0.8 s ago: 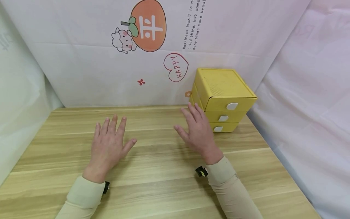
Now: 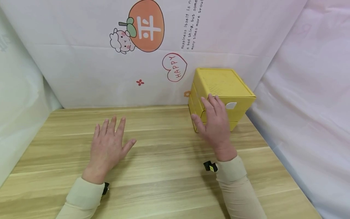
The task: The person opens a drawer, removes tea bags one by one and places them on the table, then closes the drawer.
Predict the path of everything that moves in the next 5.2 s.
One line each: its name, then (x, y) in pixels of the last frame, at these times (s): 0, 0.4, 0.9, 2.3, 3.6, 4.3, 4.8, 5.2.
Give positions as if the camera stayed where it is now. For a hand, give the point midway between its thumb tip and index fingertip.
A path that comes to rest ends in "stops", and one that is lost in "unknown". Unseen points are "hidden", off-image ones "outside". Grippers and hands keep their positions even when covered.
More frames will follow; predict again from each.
yellow three-drawer storage box: (220, 97) (220, 97) (220, 97) (220, 97) (219, 99) (217, 100) (212, 101) (208, 102)
right hand: (201, 107) (214, 102) (231, 93) (257, 84) (249, 92) (247, 95) (242, 98) (238, 98)

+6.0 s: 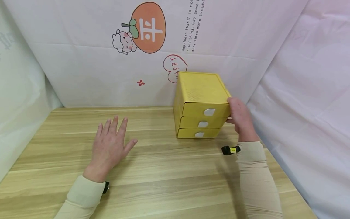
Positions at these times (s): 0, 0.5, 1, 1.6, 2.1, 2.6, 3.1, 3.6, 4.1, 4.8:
yellow three-drawer storage box: (201, 103) (199, 104) (195, 105) (192, 105) (190, 106) (185, 106) (180, 108) (176, 108) (174, 109) (173, 109)
left hand: (134, 130) (134, 129) (134, 127) (139, 120) (147, 111) (151, 104) (153, 96) (156, 94) (155, 96) (155, 97)
right hand: (230, 100) (227, 100) (223, 101) (220, 102) (216, 101) (212, 100) (206, 98) (202, 98) stops

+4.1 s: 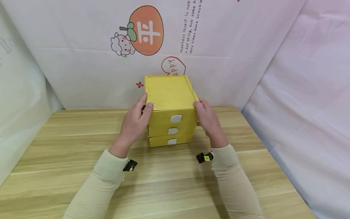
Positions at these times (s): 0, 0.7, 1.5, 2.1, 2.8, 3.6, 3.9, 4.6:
yellow three-drawer storage box: (171, 110) (170, 110) (168, 111) (165, 112) (163, 112) (160, 112) stops
left hand: (152, 97) (152, 99) (148, 100) (144, 100) (142, 100) (137, 100) stops
right hand: (198, 99) (197, 100) (195, 100) (192, 101) (191, 102) (187, 102) stops

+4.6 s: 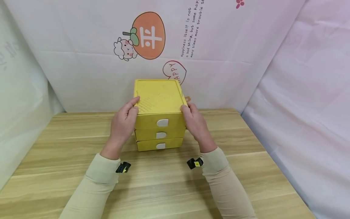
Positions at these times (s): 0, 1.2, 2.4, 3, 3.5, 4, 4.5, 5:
yellow three-drawer storage box: (160, 114) (160, 110) (159, 110) (159, 109) (159, 109) (160, 107) stops
yellow drawer with white handle: (160, 121) (160, 121) (160, 121) (160, 121) (160, 123) (161, 125) (162, 128) (162, 130)
right hand: (186, 104) (169, 112) (163, 126) (163, 123) (163, 125) (164, 130) (165, 135) (165, 139)

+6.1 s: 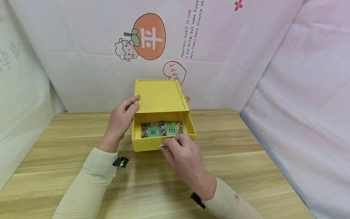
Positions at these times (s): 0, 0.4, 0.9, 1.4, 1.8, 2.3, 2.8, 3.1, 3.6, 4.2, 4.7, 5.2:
right hand: (166, 145) (167, 148) (168, 152) (168, 153) (168, 153) (168, 153) (171, 149) (176, 131) (167, 124) (159, 131) (158, 135) (159, 136)

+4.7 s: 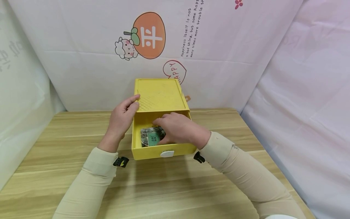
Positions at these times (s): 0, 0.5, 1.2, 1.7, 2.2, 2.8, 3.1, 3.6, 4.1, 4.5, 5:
green and black tea bag: (153, 137) (154, 137) (155, 137) (154, 137) (157, 132) (175, 104) (188, 94) (202, 92) (204, 96) (199, 100) (193, 109)
right hand: (158, 136) (159, 137) (161, 137) (160, 135) (168, 132) (183, 101) (195, 91) (209, 88) (212, 95) (207, 102) (200, 111)

